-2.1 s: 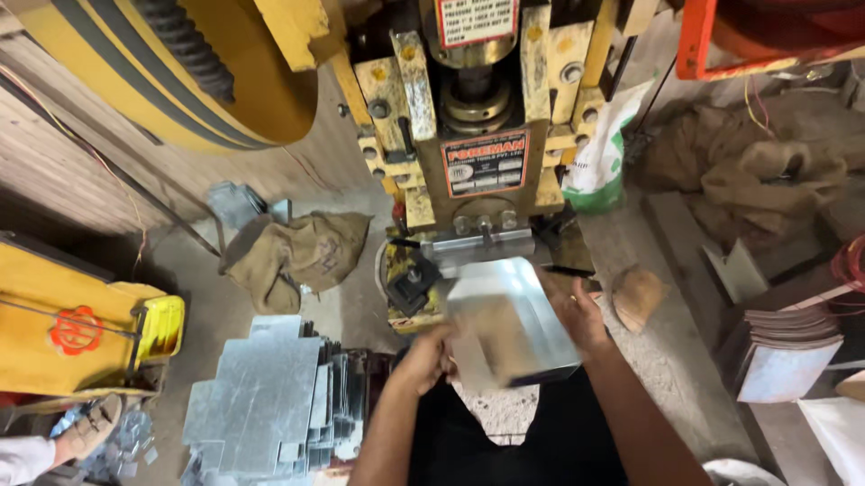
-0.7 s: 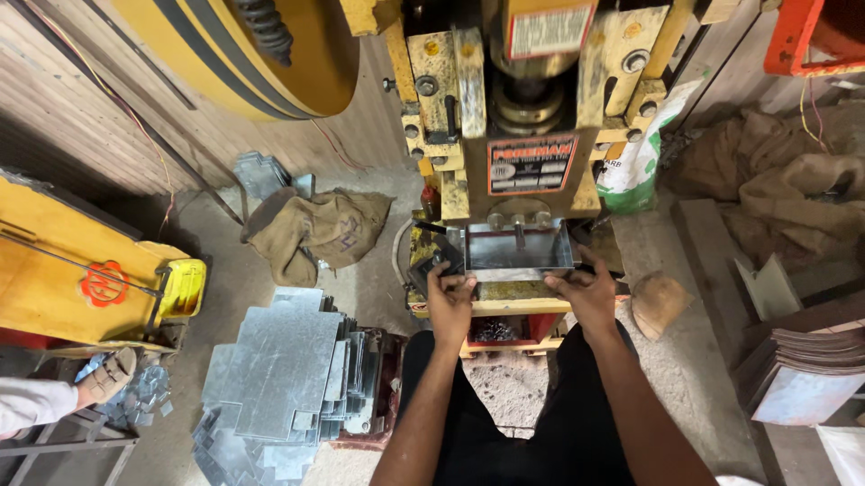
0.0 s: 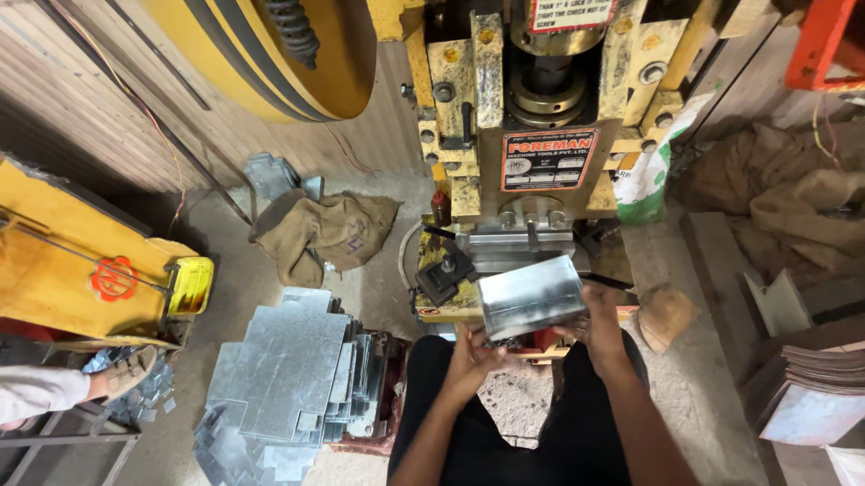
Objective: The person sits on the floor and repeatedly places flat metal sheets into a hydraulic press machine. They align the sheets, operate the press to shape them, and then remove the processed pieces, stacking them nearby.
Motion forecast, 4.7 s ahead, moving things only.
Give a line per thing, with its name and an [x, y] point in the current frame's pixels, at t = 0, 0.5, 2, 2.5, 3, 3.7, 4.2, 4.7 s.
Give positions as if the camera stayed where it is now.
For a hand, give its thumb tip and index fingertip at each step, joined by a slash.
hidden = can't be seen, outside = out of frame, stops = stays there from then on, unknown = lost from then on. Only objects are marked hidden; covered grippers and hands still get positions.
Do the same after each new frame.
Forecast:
folded galvanized metal sheet: [531, 298] [333, 421] hidden hidden hidden hidden hidden hidden
notched galvanized metal sheet: [291, 364] [291, 364] [470, 328] [539, 308] [537, 297] [534, 278] [559, 288] [523, 287]
left hand: [498, 346]/[479, 319] [523, 366]/[526, 359] [474, 374]/[466, 385] [494, 328]/[487, 328] [494, 327]/[499, 330] [454, 304]/[492, 309] [492, 326]/[538, 322] [478, 323]/[486, 323]
right hand: [588, 288]/[585, 287] [423, 413]/[395, 412] [613, 342]/[557, 348] [597, 334]/[587, 315] [594, 318]/[597, 292] [630, 290]/[593, 285] [574, 344]/[554, 343] [594, 318]/[592, 310]

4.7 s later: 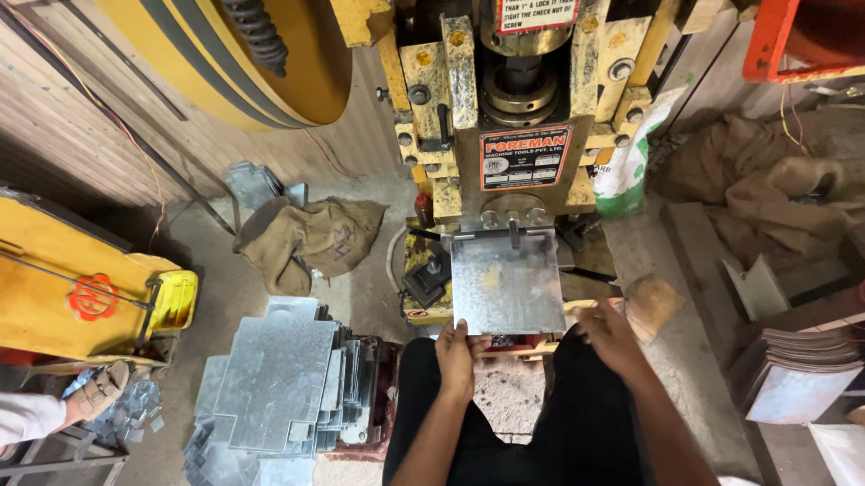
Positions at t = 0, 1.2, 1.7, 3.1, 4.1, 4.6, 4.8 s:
notched galvanized metal sheet: [507, 283] [516, 263] [537, 269] [516, 252] stops
left hand: [464, 321]/[473, 321] [436, 303]/[460, 293] [486, 305]/[503, 303] [524, 266]/[537, 287] [477, 283]/[464, 259] [476, 279]/[453, 264] [486, 285]/[455, 257]
right hand: [577, 311]/[576, 304] [610, 271]/[582, 281] [568, 300]/[573, 285] [574, 302]/[544, 308] [539, 281]/[563, 248] stops

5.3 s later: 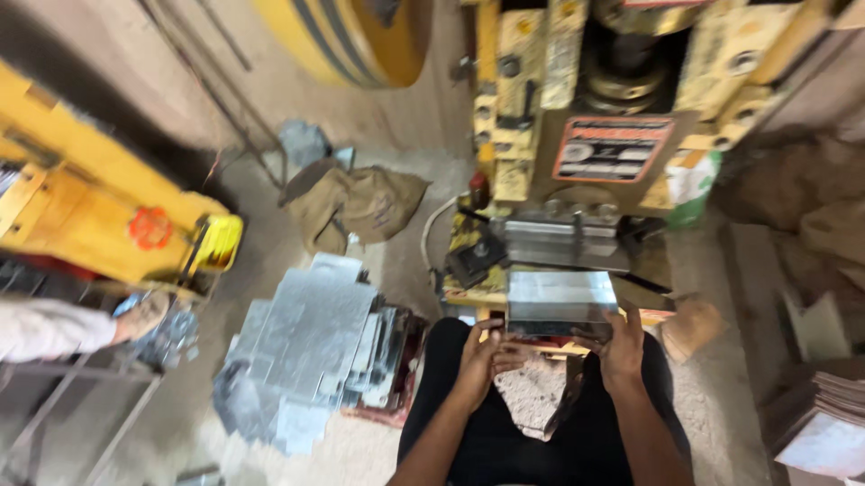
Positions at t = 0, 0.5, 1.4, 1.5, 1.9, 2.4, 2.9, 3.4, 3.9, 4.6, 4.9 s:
notched galvanized metal sheet: [561, 305] outside hidden hidden hidden hidden hidden hidden hidden hidden hidden
notched galvanized metal sheet: [314, 328] [314, 328] [353, 282] [414, 302] [554, 314] [566, 287] [565, 283] [567, 272] [562, 291] [562, 276] [563, 276]
left hand: [498, 335]/[499, 325] [463, 320]/[466, 304] [358, 278]/[337, 281] [395, 291]/[377, 294] [495, 283]/[504, 289] [513, 304]/[519, 310] [501, 290]/[518, 300] [491, 278]/[520, 281] [545, 330]/[540, 305] [505, 300]/[515, 302] [492, 290]/[512, 304]
right hand: [608, 311]/[612, 298] [442, 426]/[422, 419] [561, 375]/[547, 368] [558, 388]/[549, 366] [588, 357]/[589, 342] [610, 314]/[618, 293] [638, 296]/[622, 282] [637, 265]/[620, 262] [610, 365]/[598, 354] [625, 316]/[622, 295] [645, 297]/[622, 307]

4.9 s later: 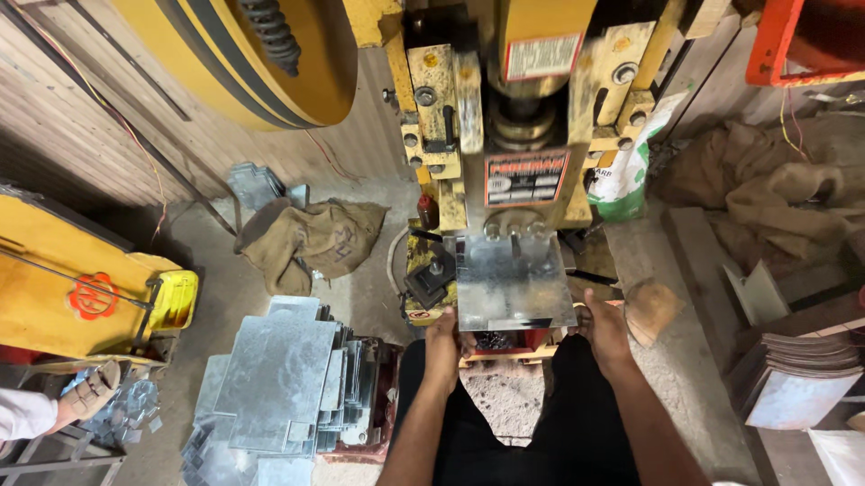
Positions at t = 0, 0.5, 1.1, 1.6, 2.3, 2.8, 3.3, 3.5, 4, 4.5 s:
notched galvanized metal sheet: [514, 283] [515, 263] [516, 276] [515, 275] [515, 262] [520, 339] [513, 261] [511, 249] [510, 256] [510, 264]
left hand: [448, 308]/[470, 319] [464, 293]/[508, 315] [478, 314]/[474, 296] [479, 328]/[485, 312] [516, 274]/[518, 293] [459, 302]/[482, 312] [483, 302]/[470, 280] [474, 284]/[466, 262] [472, 287]/[459, 258] [474, 289]/[450, 271]
right hand: [591, 291]/[573, 304] [566, 263]/[559, 261] [534, 313]/[520, 320] [530, 310]/[523, 313] [576, 299]/[546, 306] [578, 304]/[555, 288] [542, 294]/[564, 259] [547, 278]/[560, 244] [546, 283]/[557, 254] [546, 288]/[559, 259]

